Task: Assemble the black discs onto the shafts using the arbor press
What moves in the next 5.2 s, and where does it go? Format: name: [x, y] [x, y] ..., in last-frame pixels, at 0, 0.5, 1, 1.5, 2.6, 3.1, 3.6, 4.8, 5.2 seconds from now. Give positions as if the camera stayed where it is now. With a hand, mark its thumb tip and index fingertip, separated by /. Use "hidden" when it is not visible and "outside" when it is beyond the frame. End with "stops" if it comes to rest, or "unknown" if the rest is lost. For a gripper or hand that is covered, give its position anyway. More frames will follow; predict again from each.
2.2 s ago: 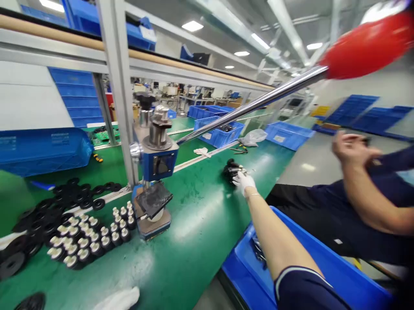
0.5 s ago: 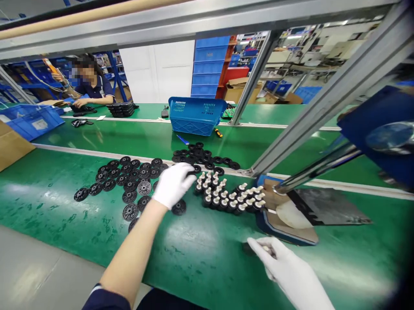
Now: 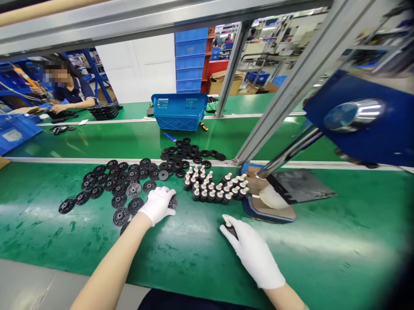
black shaft with white tip: [230, 228] [218, 231] [202, 232] [200, 233] [207, 234] [208, 218] [218, 220] [217, 238] [219, 239]
large black disc: [172, 202] [190, 218] [197, 215] hidden [213, 240] [218, 217] [229, 222] [220, 233] [221, 235]
small black disc: [164, 175] [164, 175] [164, 175] [164, 175] [164, 175] [164, 175] [164, 175] [187, 202] [185, 205]
left hand: [175, 213]/[176, 194] [191, 210]/[192, 209] [191, 204]/[200, 199] unknown
right hand: [223, 228]/[221, 217] [219, 235]/[213, 232] [208, 234]/[203, 244] [211, 235]/[202, 246] [208, 234]/[205, 235] [213, 225]/[207, 229] [220, 231]/[218, 238] [215, 240]/[218, 252] [215, 241]/[219, 253]

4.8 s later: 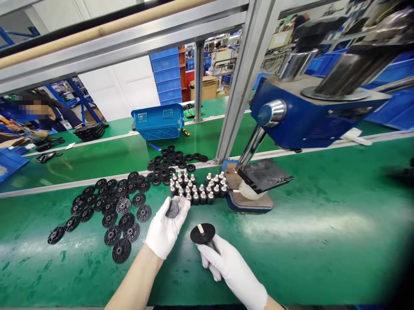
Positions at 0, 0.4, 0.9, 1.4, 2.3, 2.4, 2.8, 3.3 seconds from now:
black shaft with white tip: [206, 239] [208, 241] [198, 242] [196, 240] [195, 235] [195, 236] [195, 238] [204, 256]
large black disc: [202, 233] [204, 234] [192, 235] [187, 232] [187, 226] [187, 227] [188, 229] [206, 256]
small black disc: [172, 208] [169, 212] [173, 216] [175, 215] [184, 220] [185, 220] [186, 222] [203, 253]
left hand: [169, 200]/[176, 198] [163, 203]/[172, 199] [166, 204]/[175, 199] [169, 205]/[177, 200] [177, 215]/[188, 212] [177, 216]/[188, 212] [178, 216]/[191, 219] [219, 280]/[224, 235]
right hand: [198, 241]/[203, 252] [198, 242]/[205, 253] [187, 242]/[191, 249] [186, 238]/[188, 243] [186, 233]/[192, 245] [186, 233]/[189, 244] [187, 234]/[192, 245] [192, 258]/[185, 242]

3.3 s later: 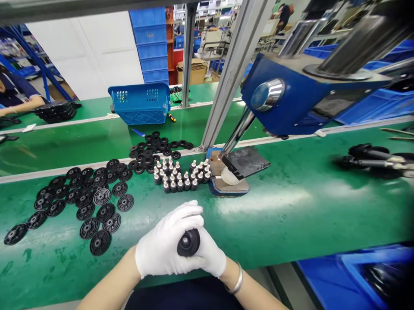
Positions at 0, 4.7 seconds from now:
left hand: [201, 263]/[208, 221] [199, 223]/[204, 215]
right hand: [175, 245]/[169, 230] [270, 218]/[269, 217]

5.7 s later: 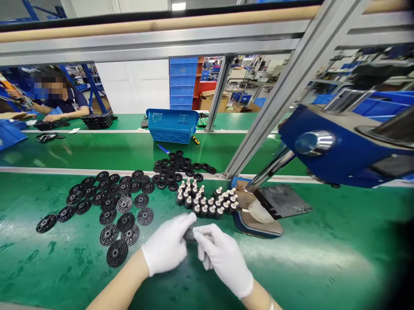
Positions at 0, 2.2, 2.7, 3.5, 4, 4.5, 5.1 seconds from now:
black shaft with white tip: [196, 234] hidden hidden [235, 269] [232, 268] [231, 269] [226, 266]
large black disc: [189, 233] hidden hidden [212, 240] [211, 240] [213, 242] [224, 241]

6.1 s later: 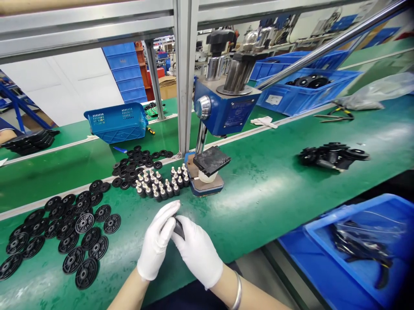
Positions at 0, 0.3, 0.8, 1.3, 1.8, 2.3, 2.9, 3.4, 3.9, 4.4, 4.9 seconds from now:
black shaft with white tip: [179, 228] [190, 214] [180, 220] [180, 222] [179, 221] [182, 228] [178, 233] [174, 233] [173, 227] [174, 230] [173, 224]
large black disc: [174, 220] [186, 209] [178, 222] [176, 218] [176, 217] [178, 224] [171, 228] [165, 227] [164, 222] [165, 223] [165, 215]
small black disc: [117, 182] [117, 182] [117, 182] [115, 175] [114, 194] [148, 211] [151, 212] [154, 211] [158, 211] [161, 217] [161, 211]
left hand: [173, 217]/[177, 204] [145, 215]/[139, 198] [177, 227]/[180, 209] [122, 178]/[119, 174] [116, 190]/[118, 183] [145, 203]/[150, 196] [145, 202]/[158, 198] [148, 203]/[157, 198] [153, 210]/[162, 202] [159, 212]/[168, 207] [157, 207]/[166, 201]
right hand: [171, 229]/[171, 223] [183, 216]/[183, 216] [176, 226]/[175, 221] [174, 226]/[175, 230] [174, 227]/[177, 229] [177, 233]/[182, 241] [171, 238]/[177, 244] [165, 236]/[171, 241] [164, 230]/[170, 237] [165, 230]/[174, 240] [165, 224]/[172, 232]

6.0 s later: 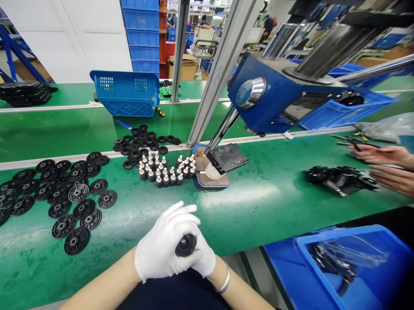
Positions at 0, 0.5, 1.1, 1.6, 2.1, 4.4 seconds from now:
black shaft with white tip: [185, 245] [185, 245] [182, 251] [188, 291] [190, 216] hidden
large black disc: [186, 245] [187, 246] [171, 248] [176, 289] [194, 221] hidden
small black disc: [184, 244] [185, 244] [162, 242] [177, 228] [191, 215] hidden
left hand: [200, 256]/[200, 234] [202, 257]/[200, 237] [176, 205]/[197, 215] [195, 254]/[218, 248] [209, 235]/[199, 193] [186, 212]/[189, 203]
right hand: [174, 234]/[166, 227] [173, 233]/[167, 228] [170, 260]/[181, 255] [173, 295]/[175, 283] [188, 229]/[180, 207] unknown

